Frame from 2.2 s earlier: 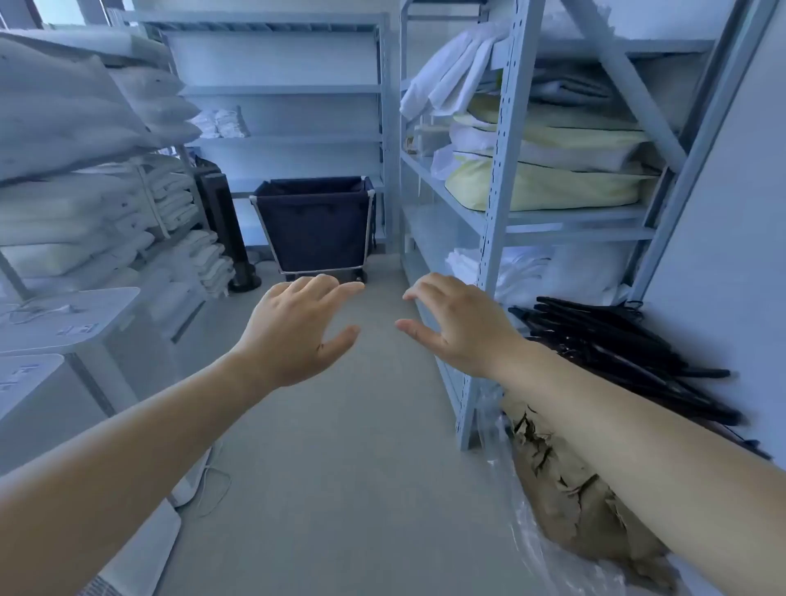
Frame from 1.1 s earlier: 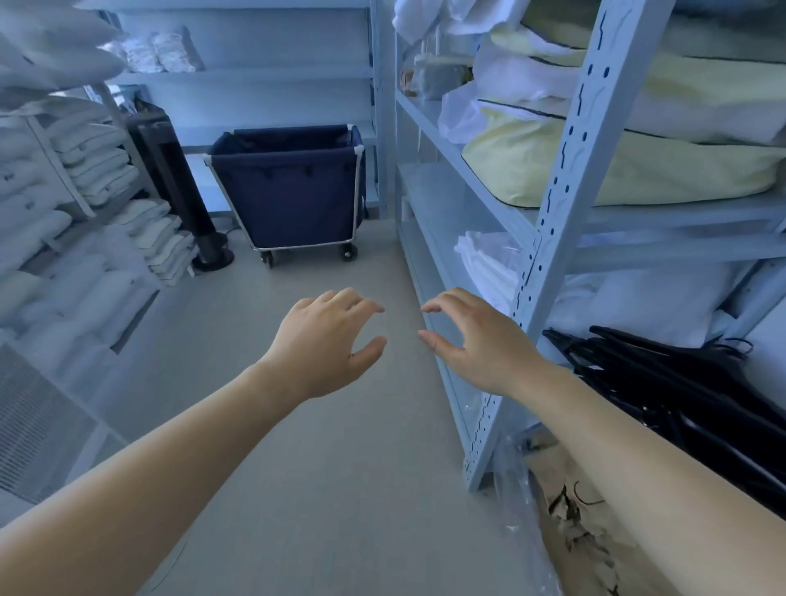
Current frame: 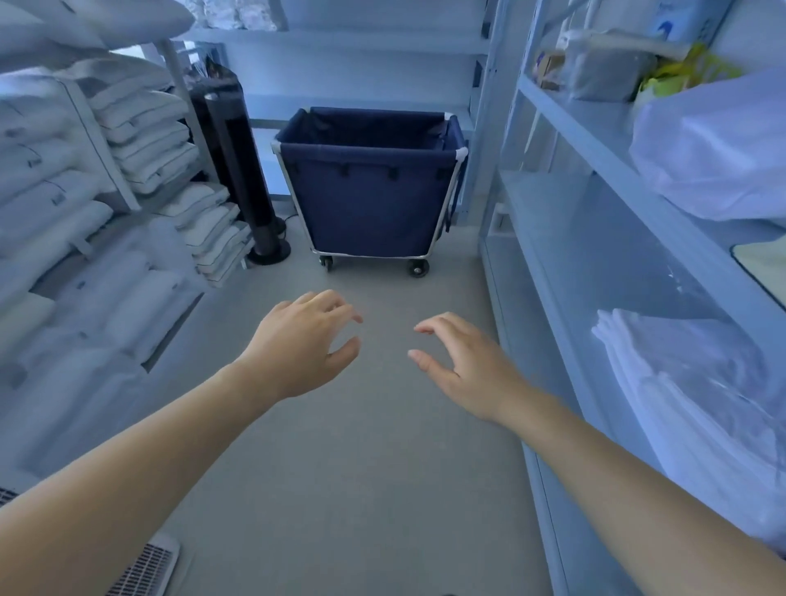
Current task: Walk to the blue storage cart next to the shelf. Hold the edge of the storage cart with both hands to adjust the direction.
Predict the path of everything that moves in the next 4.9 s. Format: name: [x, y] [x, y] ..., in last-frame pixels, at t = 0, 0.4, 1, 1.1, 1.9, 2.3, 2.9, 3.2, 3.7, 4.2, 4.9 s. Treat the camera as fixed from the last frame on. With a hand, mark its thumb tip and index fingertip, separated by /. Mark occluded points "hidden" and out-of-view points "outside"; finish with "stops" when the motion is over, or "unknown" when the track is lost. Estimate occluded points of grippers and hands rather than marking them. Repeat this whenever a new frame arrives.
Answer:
navy blue fabric storage cart: [372, 184] [372, 184] [372, 184] [372, 184] [372, 184] [372, 184] [389, 112] [387, 114] [380, 122] stops
left hand: [358, 336]/[360, 321] [355, 252]/[355, 246] [390, 172]/[390, 170] [383, 166]/[383, 163] [370, 126]/[370, 125] [394, 123]/[394, 123] [408, 136]/[408, 138] [410, 140]/[410, 141] [406, 154]/[408, 149] [405, 154]/[407, 148] [386, 152]/[387, 149]
right hand: [412, 348]/[415, 329] [395, 257]/[397, 248] [410, 169]/[410, 169] [401, 162]/[401, 163] [393, 127]/[393, 130] [411, 120]/[411, 122] [429, 136]/[431, 139] [430, 142]/[432, 145] [427, 151]/[430, 152] stops

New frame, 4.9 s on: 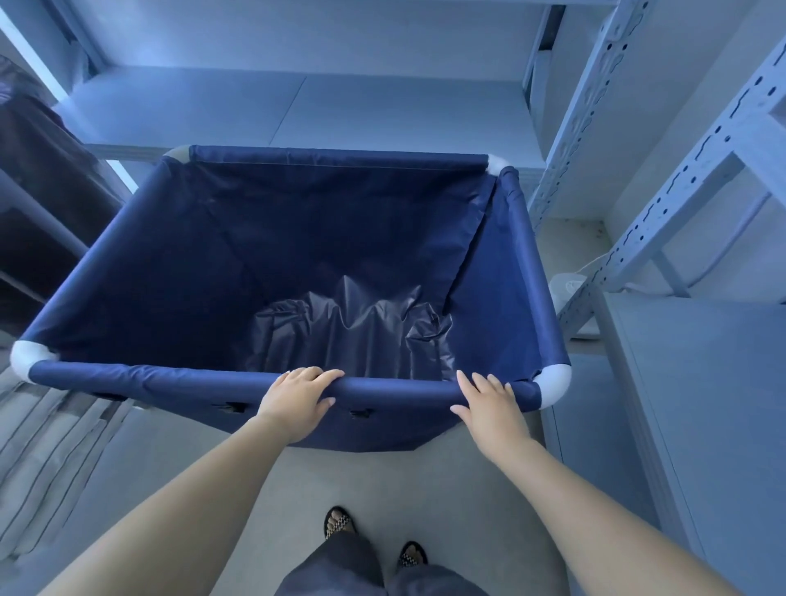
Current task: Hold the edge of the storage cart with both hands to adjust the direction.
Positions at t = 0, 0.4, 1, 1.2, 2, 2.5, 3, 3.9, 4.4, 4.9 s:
navy blue fabric storage cart: [313, 295] [310, 294] [320, 294] [318, 297] [314, 310] [315, 335] [307, 358] [257, 424] [187, 508] [191, 522]
left hand: [334, 392]/[340, 364] [322, 390]/[320, 370] [299, 388]/[302, 373] [283, 386]/[281, 374] [309, 410]/[304, 391] [367, 458]/[361, 434] [380, 519]/[364, 495] outside outside/[392, 592] [482, 500]/[467, 467]
right hand: [453, 400]/[460, 365] [449, 397]/[458, 370] [398, 395]/[415, 379] [393, 395]/[410, 382] [431, 402]/[430, 381] [484, 408]/[483, 386] [440, 480]/[432, 442] [411, 581]/[399, 534] [450, 547]/[432, 511] [498, 451]/[477, 429]

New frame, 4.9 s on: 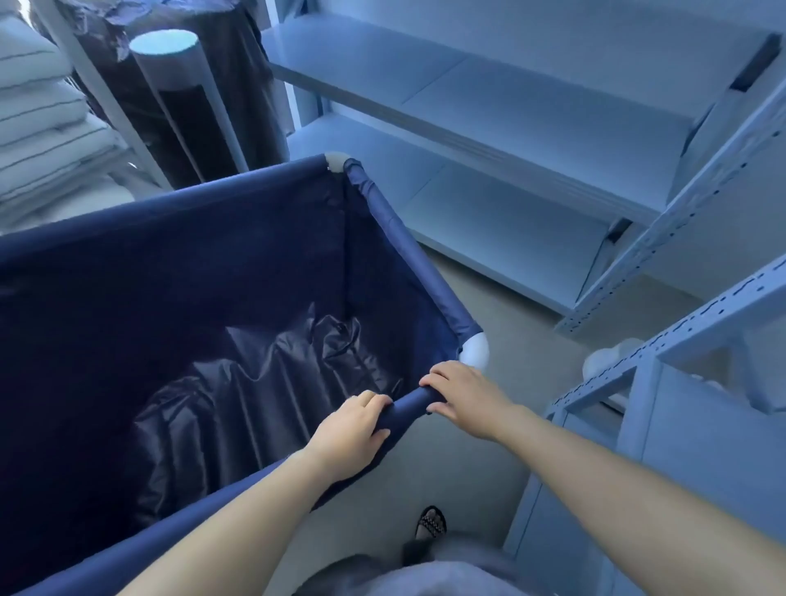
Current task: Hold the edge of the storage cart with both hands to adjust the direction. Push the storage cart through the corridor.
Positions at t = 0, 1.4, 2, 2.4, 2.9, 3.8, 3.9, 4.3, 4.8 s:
navy blue fabric storage cart: [209, 362] [286, 301] [263, 299] [254, 320] [276, 270] [297, 255] [297, 255] [284, 265] [233, 308]
left hand: [387, 424]/[392, 396] [416, 273]/[399, 258] [410, 265]/[372, 251] [408, 270]/[377, 266] [399, 277]/[395, 285] [417, 264]/[410, 287] [417, 264]/[408, 284] [414, 268]/[402, 283] [379, 278]/[380, 300]
right hand: [425, 400]/[421, 377] [446, 246]/[437, 241] [399, 234]/[387, 230] [374, 248]/[357, 249] [373, 235]/[350, 244] [383, 222]/[366, 225] [381, 220]/[363, 225] [369, 225]/[348, 228] [330, 244]/[309, 246]

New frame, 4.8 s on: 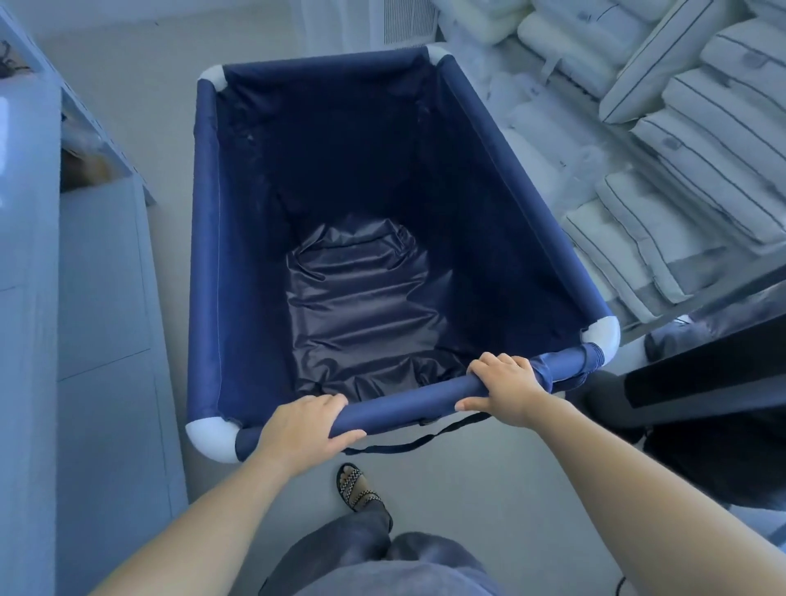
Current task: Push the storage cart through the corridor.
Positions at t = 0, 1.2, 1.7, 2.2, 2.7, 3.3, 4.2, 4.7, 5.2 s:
navy blue fabric storage cart: [375, 252] [322, 130] [303, 109] [264, 75] [235, 46] [201, 8] outside outside outside
left hand: [361, 429]/[339, 417] [342, 258]/[325, 256] [328, 219]/[313, 218] [293, 176]/[279, 178] [261, 137]/[251, 140] [220, 93]/[210, 96] [177, 54]/[167, 55] [152, 23]/[146, 26] [135, 0]/[133, 10]
right hand: [453, 399]/[472, 380] [419, 218]/[423, 209] [397, 180]/[399, 173] [356, 137]/[359, 135] [321, 108]/[328, 108] [276, 66]/[285, 70] [232, 32]/[245, 32] [207, 15]/[220, 17] outside

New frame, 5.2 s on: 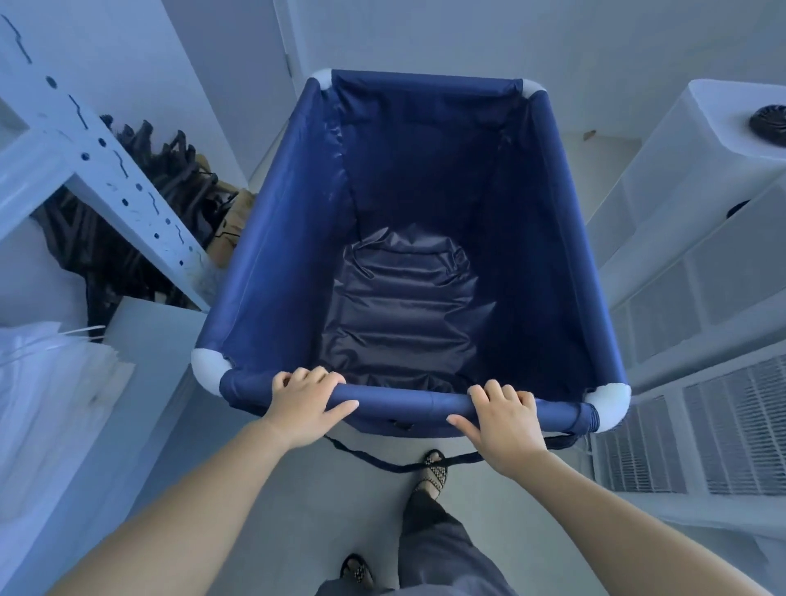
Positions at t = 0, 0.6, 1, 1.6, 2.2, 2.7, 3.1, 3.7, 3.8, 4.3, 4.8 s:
navy blue fabric storage cart: [420, 258] [441, 192] [446, 145] [455, 91] [473, 54] [481, 28] [488, 11] outside outside outside outside
left hand: [351, 398]/[343, 387] [391, 293]/[382, 302] [401, 240]/[390, 249] [412, 171]/[405, 172] [427, 126]/[422, 125] [428, 91]/[426, 89] [435, 66]/[436, 66] [445, 44]/[449, 42] [448, 41]/[452, 39] [468, 24]/[472, 23] [470, 23]/[475, 22]
right hand: [452, 416]/[476, 402] [453, 317]/[473, 315] [455, 261]/[474, 264] [459, 183]/[477, 188] [470, 144]/[486, 140] [476, 103]/[491, 106] [481, 82]/[496, 86] [485, 60]/[499, 66] [486, 59]/[500, 64] [502, 47]/[517, 44] [501, 51]/[518, 45]

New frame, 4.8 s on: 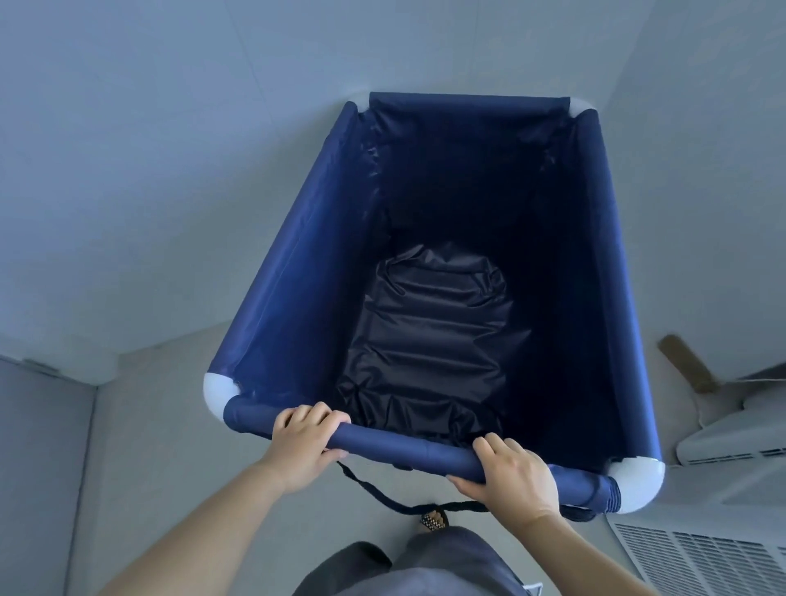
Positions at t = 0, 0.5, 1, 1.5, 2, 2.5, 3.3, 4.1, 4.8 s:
navy blue fabric storage cart: [452, 295] [445, 299] [414, 347] [378, 461] [383, 499] [417, 424] [464, 318] [453, 304] [503, 275]
left hand: [346, 441]/[350, 415] [348, 457]/[341, 435] [319, 496]/[324, 469] outside/[262, 571] outside/[241, 577] [279, 559]/[291, 526] [353, 445]/[367, 419] [333, 402]/[358, 391] [375, 336]/[393, 332]
right hand: [454, 491]/[485, 471] [449, 489]/[481, 472] [438, 532]/[473, 513] outside outside outside [439, 482]/[464, 468] [411, 464]/[440, 454] [446, 418]/[475, 419]

